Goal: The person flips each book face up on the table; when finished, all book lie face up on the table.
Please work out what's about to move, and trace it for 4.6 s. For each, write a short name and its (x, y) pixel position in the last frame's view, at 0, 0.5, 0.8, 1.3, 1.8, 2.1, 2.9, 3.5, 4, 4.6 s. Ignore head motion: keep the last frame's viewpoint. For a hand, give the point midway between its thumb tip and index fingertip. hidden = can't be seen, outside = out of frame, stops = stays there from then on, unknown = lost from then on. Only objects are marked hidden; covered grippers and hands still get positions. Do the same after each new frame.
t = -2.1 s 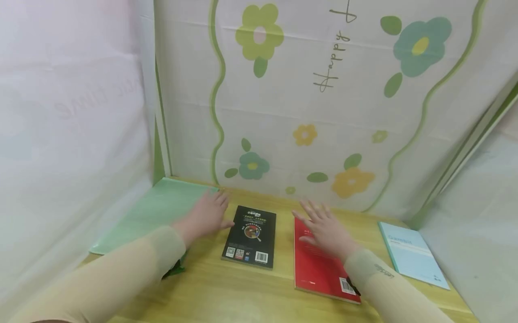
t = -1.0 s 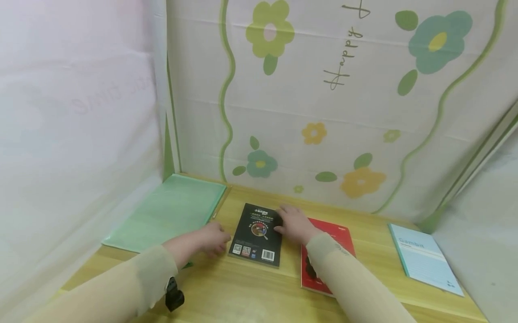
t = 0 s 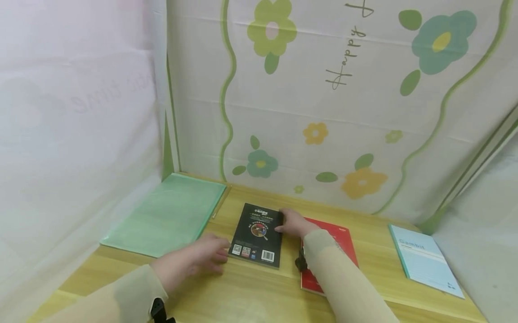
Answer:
black book with illustrated front cover: (257, 234) (257, 234) (258, 234) (259, 235) (260, 237) (260, 236) (260, 228) (263, 227) stops
left hand: (224, 247) (229, 251) (229, 253) (231, 255) (232, 254) (232, 254) (230, 246) stops
right hand: (278, 221) (278, 221) (278, 222) (278, 222) (283, 216) (287, 211) (292, 206) (294, 199) (293, 198) (294, 194)

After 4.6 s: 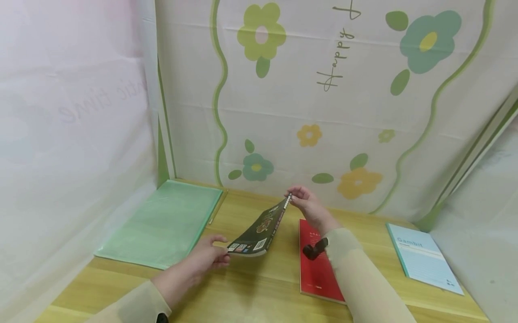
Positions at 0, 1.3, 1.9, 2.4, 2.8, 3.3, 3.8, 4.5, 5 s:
black book with illustrated front cover: (261, 230) (264, 221) (265, 225) (263, 231) (261, 236) (261, 237) (257, 239) stops
left hand: (226, 250) (233, 254) (239, 258) (239, 268) (248, 274) (256, 275) (258, 280) (260, 272) (259, 270)
right hand: (289, 196) (288, 193) (288, 192) (286, 196) (280, 198) (272, 196) (258, 201) (245, 208) (245, 212)

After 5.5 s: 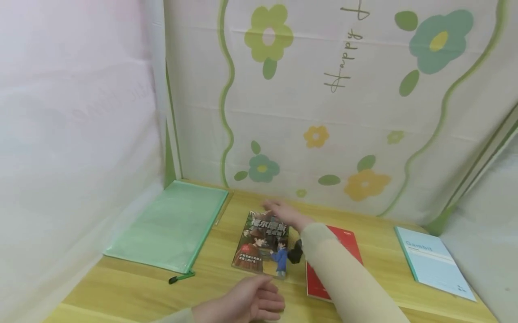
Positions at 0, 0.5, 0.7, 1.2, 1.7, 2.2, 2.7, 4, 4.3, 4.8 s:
left hand: (275, 290) (293, 286) (297, 286) (304, 284) (305, 284) (309, 285) (316, 288) (311, 288) stops
right hand: (265, 204) (340, 223) (350, 234) (353, 240) (352, 239) (353, 239) (353, 241) (355, 236) (355, 234) (357, 226)

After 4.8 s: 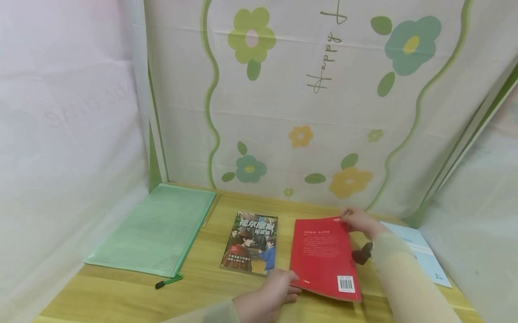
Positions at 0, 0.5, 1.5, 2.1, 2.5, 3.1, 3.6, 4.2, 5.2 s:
red book: (324, 256) (325, 253) (326, 243) (326, 239) (327, 239) (326, 235) (324, 235) (319, 241) (319, 254)
left hand: (298, 282) (295, 279) (297, 279) (299, 276) (303, 278) (307, 280) (307, 277) (307, 277) (324, 296)
right hand: (342, 222) (342, 215) (343, 206) (343, 204) (344, 202) (346, 198) (346, 197) (342, 200) (327, 205)

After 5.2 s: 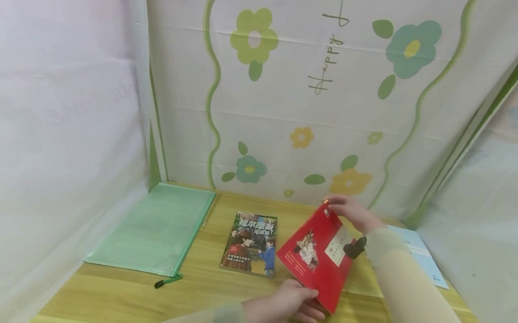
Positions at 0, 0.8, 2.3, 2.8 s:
left hand: (323, 296) (334, 309) (343, 301) unknown
right hand: (327, 206) (311, 210) (293, 220) unknown

